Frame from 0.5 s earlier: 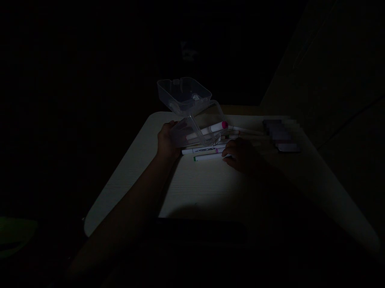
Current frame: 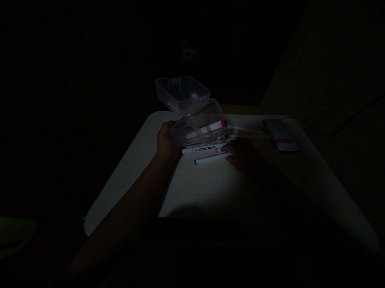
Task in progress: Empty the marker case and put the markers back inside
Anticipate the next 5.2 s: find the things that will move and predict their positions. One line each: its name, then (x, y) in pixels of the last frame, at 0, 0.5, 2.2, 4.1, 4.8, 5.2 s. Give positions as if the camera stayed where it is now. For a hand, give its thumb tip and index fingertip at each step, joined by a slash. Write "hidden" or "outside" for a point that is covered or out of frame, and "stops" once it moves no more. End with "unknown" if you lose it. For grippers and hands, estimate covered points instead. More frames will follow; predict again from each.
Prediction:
white marker with green cap: (215, 158) (217, 157) (249, 118) (206, 134) stops
right hand: (227, 157)/(219, 152) (228, 157)/(226, 154) (287, 112)/(283, 99) (243, 130)/(235, 126) (229, 151)/(220, 149) (227, 153)/(221, 152)

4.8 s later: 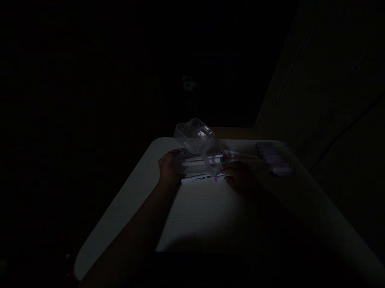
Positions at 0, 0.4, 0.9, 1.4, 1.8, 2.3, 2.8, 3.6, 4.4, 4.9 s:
white marker with light pink cap: (232, 174) (232, 176) (234, 177) (241, 163) (253, 153) (250, 155) (246, 157) (227, 161) (211, 164) (210, 164)
right hand: (227, 176)/(219, 174) (225, 178)/(220, 176) (227, 178)/(222, 177) (231, 164)/(224, 162) (243, 151)/(240, 149) unknown

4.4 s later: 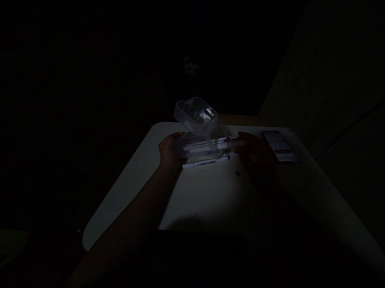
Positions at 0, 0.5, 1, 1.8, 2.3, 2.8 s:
white marker with light pink cap: (215, 147) (214, 147) (203, 148) stops
right hand: (238, 145)/(232, 135) (238, 145)/(233, 136) (241, 145)/(237, 137) (232, 156)/(224, 152) (230, 164)/(222, 157) (229, 164)/(226, 162)

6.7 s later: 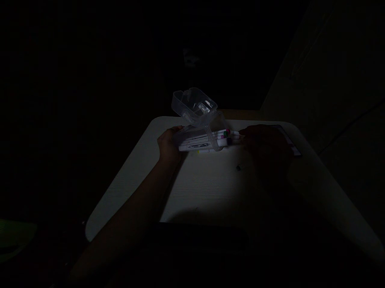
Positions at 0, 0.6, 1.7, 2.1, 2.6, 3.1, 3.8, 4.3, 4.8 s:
white marker with purple cap: (211, 143) (200, 145) stops
white marker with yellow cap: (217, 149) (217, 149) (217, 148) (224, 149) (240, 141) (251, 125) (256, 126) (242, 128) (207, 132)
right hand: (244, 135)/(239, 134) (249, 131)/(242, 130) (238, 152)/(230, 150) (237, 155)/(233, 154) (239, 139)/(236, 135) (261, 125)/(264, 119) (275, 125)/(286, 108) (255, 130)/(261, 118) (259, 130)/(261, 120)

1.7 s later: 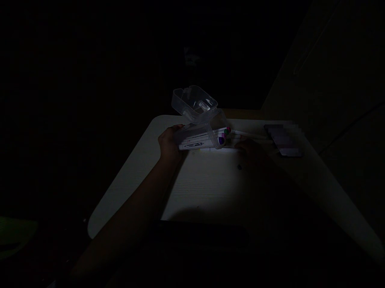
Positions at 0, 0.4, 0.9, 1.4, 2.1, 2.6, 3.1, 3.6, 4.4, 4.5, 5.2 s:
white marker with yellow cap: (218, 147) (225, 147) (242, 139) (253, 124) (259, 124) (244, 127) (208, 131) stops
white marker with dark cap: hidden hidden hidden hidden hidden hidden hidden (248, 143) (253, 143) (257, 136) (261, 129)
right hand: (239, 151)/(231, 149) (238, 154)/(234, 153) (241, 138)/(237, 134) (263, 124)/(266, 118) (277, 123)/(288, 106) (257, 129)/(263, 117) (261, 129)/(263, 118) (240, 149)/(232, 147) (239, 146)/(233, 145) (242, 138)/(237, 134) unknown

